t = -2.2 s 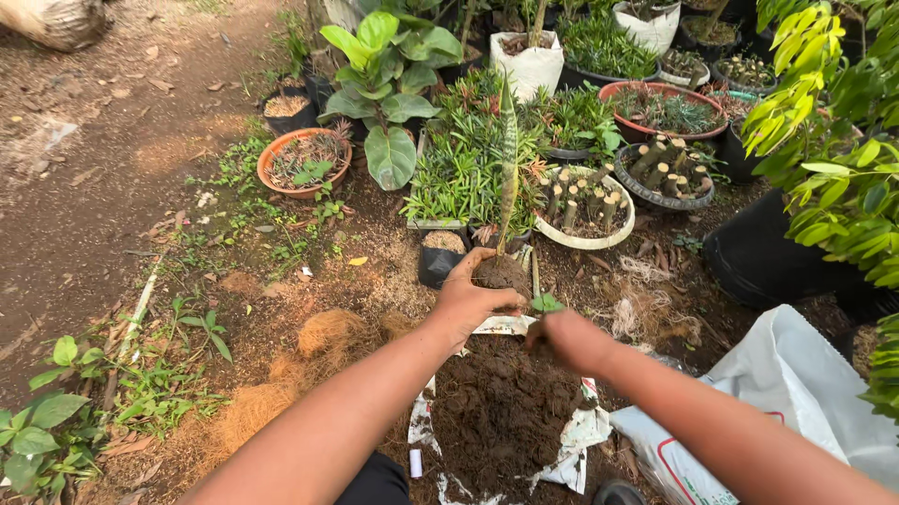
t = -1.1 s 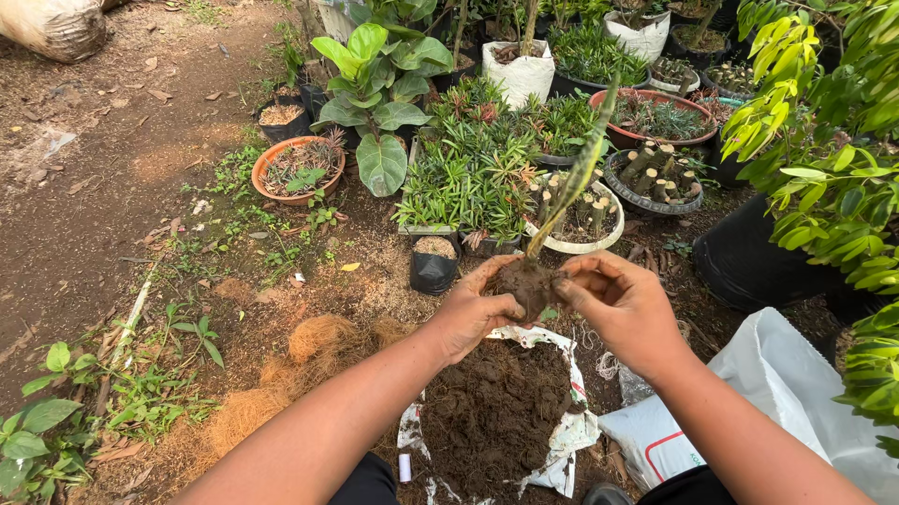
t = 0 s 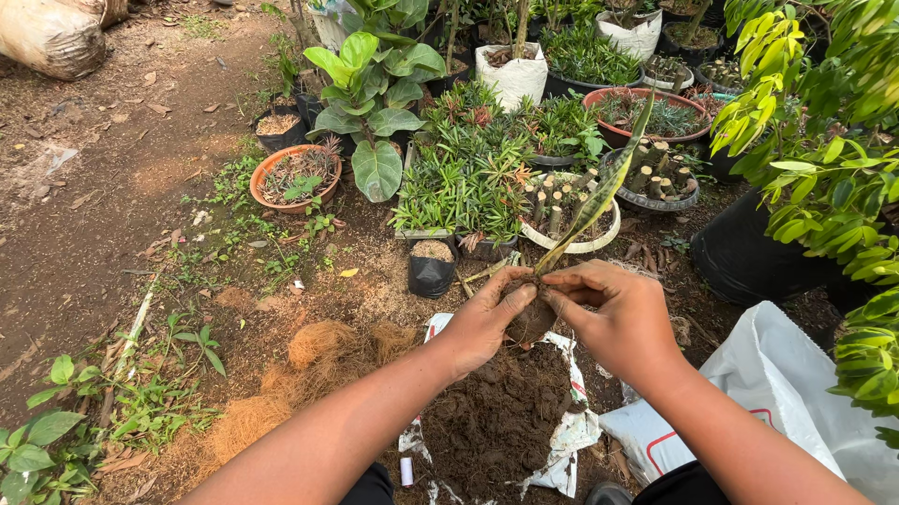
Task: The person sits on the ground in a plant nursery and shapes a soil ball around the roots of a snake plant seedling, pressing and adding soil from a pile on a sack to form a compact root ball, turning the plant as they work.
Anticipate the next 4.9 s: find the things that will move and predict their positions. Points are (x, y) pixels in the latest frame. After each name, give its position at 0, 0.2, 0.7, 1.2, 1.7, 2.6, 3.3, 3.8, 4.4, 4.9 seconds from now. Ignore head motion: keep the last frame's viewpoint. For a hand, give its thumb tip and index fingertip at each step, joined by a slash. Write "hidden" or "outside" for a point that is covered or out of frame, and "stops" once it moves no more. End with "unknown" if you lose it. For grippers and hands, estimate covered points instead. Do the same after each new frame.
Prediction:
snake plant seedling with soil root ball: (531, 309) (532, 311) (521, 303) (524, 308) (515, 305) (513, 303) (520, 311) (508, 308) (505, 309) (513, 312)
left hand: (524, 290)/(535, 281) (527, 289)/(534, 277) (510, 275)/(523, 277) (511, 286)/(526, 271) (509, 276)/(526, 251) (490, 260)/(526, 270) (501, 278)/(525, 265) (495, 274)/(517, 268) (486, 275)/(517, 268) (494, 284)/(519, 262)
right hand: (556, 299)/(552, 277) (550, 299)/(549, 279) (545, 286)/(547, 272) (547, 289)/(543, 285) (532, 295)/(540, 242) (525, 279)/(508, 265) (525, 291)/(508, 268) (526, 280)/(500, 265) (521, 287)/(496, 263) (517, 288)/(499, 259)

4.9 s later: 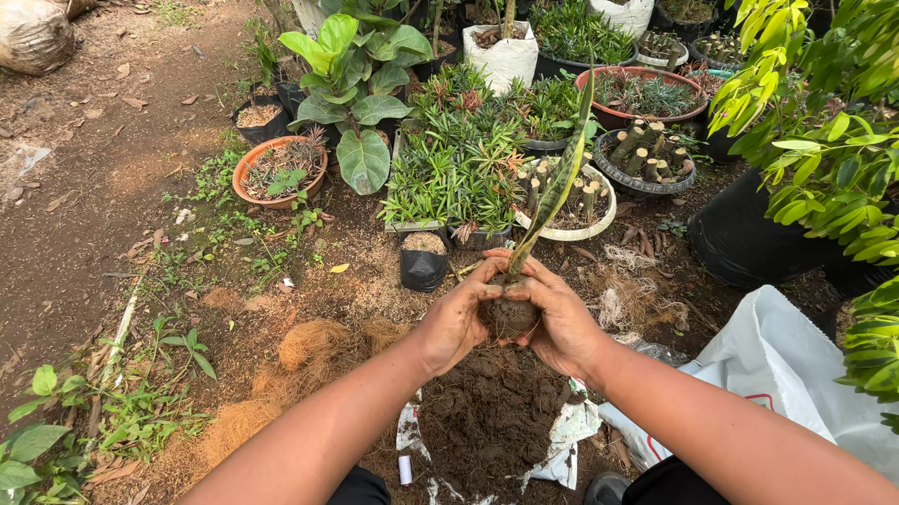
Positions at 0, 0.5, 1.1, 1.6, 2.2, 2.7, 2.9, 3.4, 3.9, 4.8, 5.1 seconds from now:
snake plant seedling with soil root ball: (508, 307) (511, 304) (507, 295) (498, 301) (495, 307) (499, 308) (498, 308) (492, 311) (483, 304) (464, 313) (472, 318)
left hand: (488, 280)/(513, 255) (498, 289)/(521, 264) (480, 266)/(512, 262) (480, 276)/(501, 267) (482, 268)/(500, 259) (487, 288)/(503, 271) (491, 291)/(507, 265) (480, 273)/(510, 288) (461, 265)/(491, 282) (491, 341)/(479, 295) (499, 348)/(486, 296)
right hand: (511, 283)/(492, 253) (530, 276)/(492, 254) (505, 306)/(491, 267) (482, 323)/(479, 271) (513, 275)/(484, 262) (513, 278)/(486, 274) (520, 271)/(489, 270) (503, 299)/(479, 279) (504, 290)/(479, 265) (513, 376)/(514, 369) (477, 373)/(474, 366)

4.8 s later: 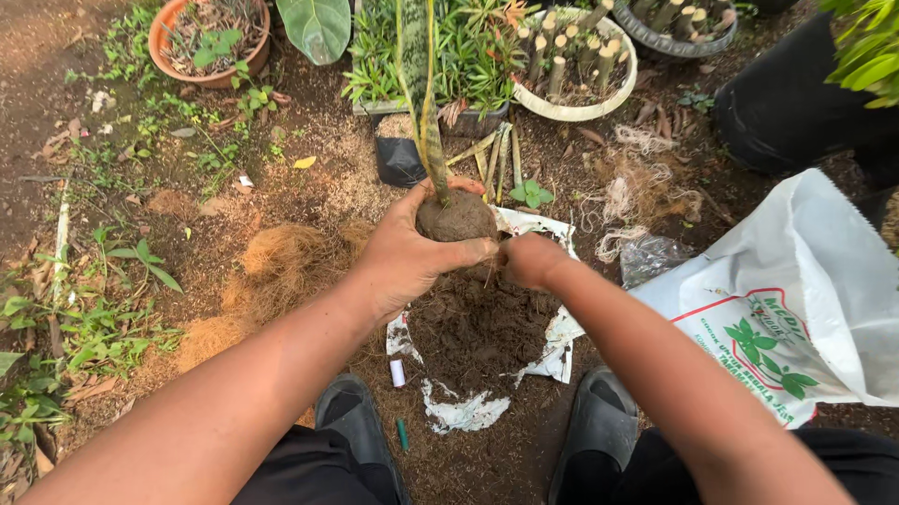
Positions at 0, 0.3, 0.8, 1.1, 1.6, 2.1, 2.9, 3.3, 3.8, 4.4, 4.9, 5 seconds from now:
snake plant seedling with soil root ball: (455, 215) (465, 220) (454, 199) (434, 169) (470, 186) (493, 206) (490, 198) (494, 211) (494, 225) (501, 249) (492, 261) (492, 263)
larger clump of soil: hidden hidden hidden (499, 217) (525, 182) (546, 194) (520, 182) (543, 198) (547, 215) (561, 227) (568, 208) (562, 204)
left hand: (488, 248)/(473, 192) (498, 255)/(482, 192) (484, 229)/(452, 181) (469, 183)/(439, 146) (448, 186)/(470, 149) (505, 216)/(508, 192) (483, 189)/(492, 172) (508, 244)/(511, 187) (510, 240)/(504, 182) (515, 249)/(519, 246) (507, 241)/(526, 238) (507, 240)/(526, 237)
right hand: (507, 275)/(508, 267) (468, 274)/(465, 266) (485, 241)/(478, 242) (507, 214)/(498, 199) (540, 195)/(526, 159) (528, 222)/(516, 192) (537, 177)/(533, 165) (528, 217)/(510, 179) (535, 232)/(520, 203) (563, 262)/(534, 231) (566, 215)/(549, 196) (564, 212)/(548, 193)

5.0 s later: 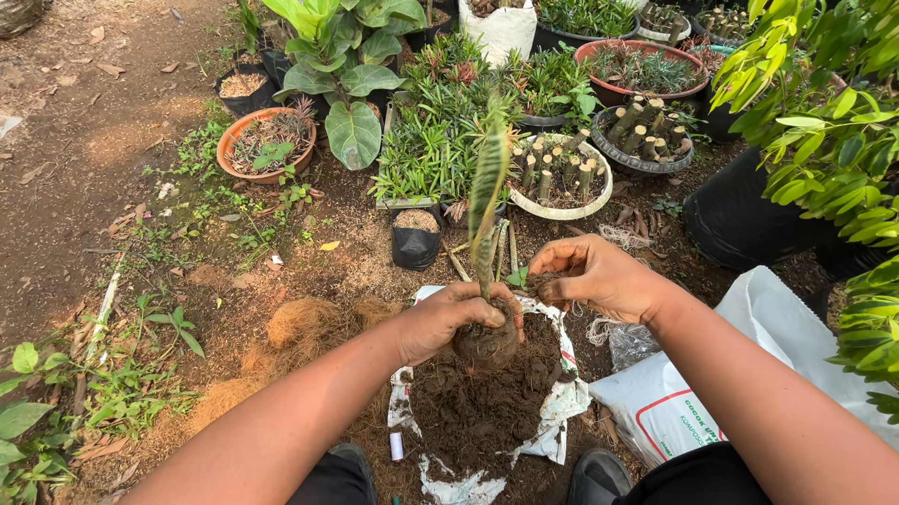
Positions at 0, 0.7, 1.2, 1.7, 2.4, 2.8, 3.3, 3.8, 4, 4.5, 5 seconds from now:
snake plant seedling with soil root ball: (486, 334) (477, 328) (491, 311) (490, 305) (493, 305) (488, 306) (495, 306) (490, 308) (491, 309) (496, 330) (494, 304)
larger clump of soil: (546, 286) (563, 298) hidden hidden hidden hidden hidden hidden hidden hidden hidden
left hand: (499, 314)/(516, 312) (474, 311)/(506, 298) (470, 306)/(498, 277) (475, 285)/(504, 268) (481, 302)/(498, 274) (469, 291)/(500, 266) (484, 313)/(483, 272) (507, 326)/(514, 278) (513, 332)/(519, 291) (512, 356)/(521, 323) (515, 324)/(515, 285)
right hand: (548, 293)/(535, 277) (555, 305)/(538, 288) (547, 272)/(533, 257) (509, 327)/(493, 297) (527, 299)/(530, 289) (555, 282)/(546, 253) (516, 314)/(511, 284) (521, 310)/(507, 291) (524, 319)/(517, 301) (523, 327)/(498, 312) (505, 282)/(499, 274)

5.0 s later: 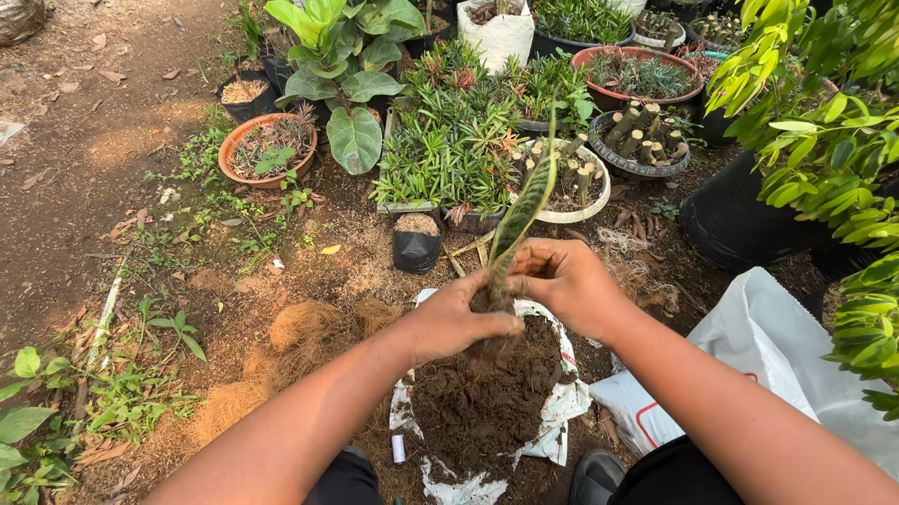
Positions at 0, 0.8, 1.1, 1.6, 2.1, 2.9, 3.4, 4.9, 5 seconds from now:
snake plant seedling with soil root ball: (496, 306) (481, 294) (479, 285) (479, 284) (490, 277) (488, 284) (491, 284) (502, 280) (502, 284)
left hand: (517, 326)/(516, 287) (458, 255)/(496, 267) (457, 251)/(492, 253) (457, 257)/(487, 254) (516, 315)/(506, 252) (515, 323)/(511, 271) (517, 314)/(505, 242) (521, 320)/(507, 240) (523, 327)/(515, 246)
right hand: (506, 284)/(501, 277) (484, 320)/(469, 256) (484, 306)/(476, 244) (493, 299)/(482, 243) (520, 269)/(486, 276) (487, 284)/(473, 256) (508, 255)/(476, 271) (508, 268)/(487, 276) (505, 279)/(486, 279)

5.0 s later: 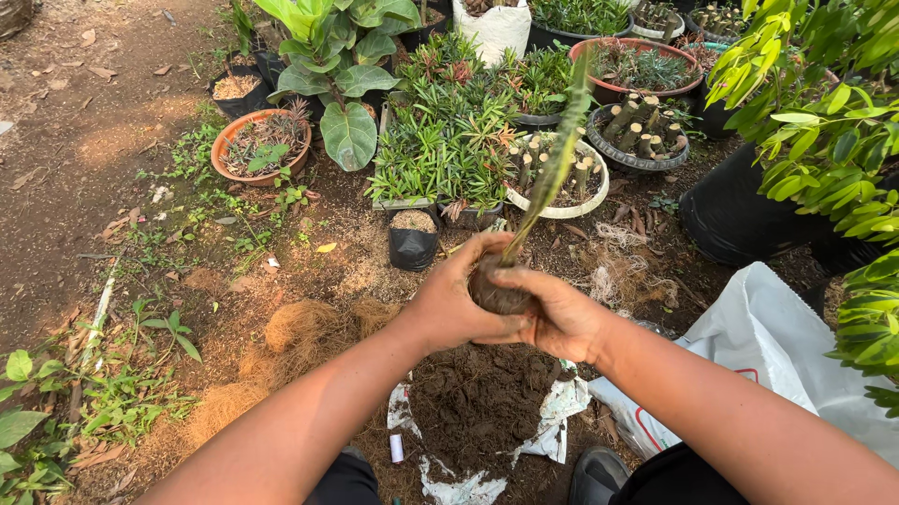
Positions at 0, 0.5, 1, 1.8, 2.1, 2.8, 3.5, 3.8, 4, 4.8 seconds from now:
snake plant seedling with soil root ball: (499, 282) (489, 280) (492, 274) (482, 291) (483, 274) (482, 292) (486, 268) (487, 271) stops
left hand: (520, 326)/(512, 243) (518, 324)/(511, 258) (520, 309)/(499, 246) (506, 339)/(518, 278) (504, 315)/(492, 255) (496, 339)/(509, 235) (510, 300)/(487, 243) (512, 311)/(482, 233) (513, 322)/(488, 210) (510, 315)/(505, 257)
right hand: (502, 277)/(483, 277) (489, 283)/(484, 257) (497, 275)/(477, 277) (494, 291)/(478, 277) (481, 284)/(475, 299) (499, 284)/(488, 297) (491, 263)/(474, 272) (492, 266)/(479, 278) (498, 273)/(486, 293) (483, 275)/(470, 278)

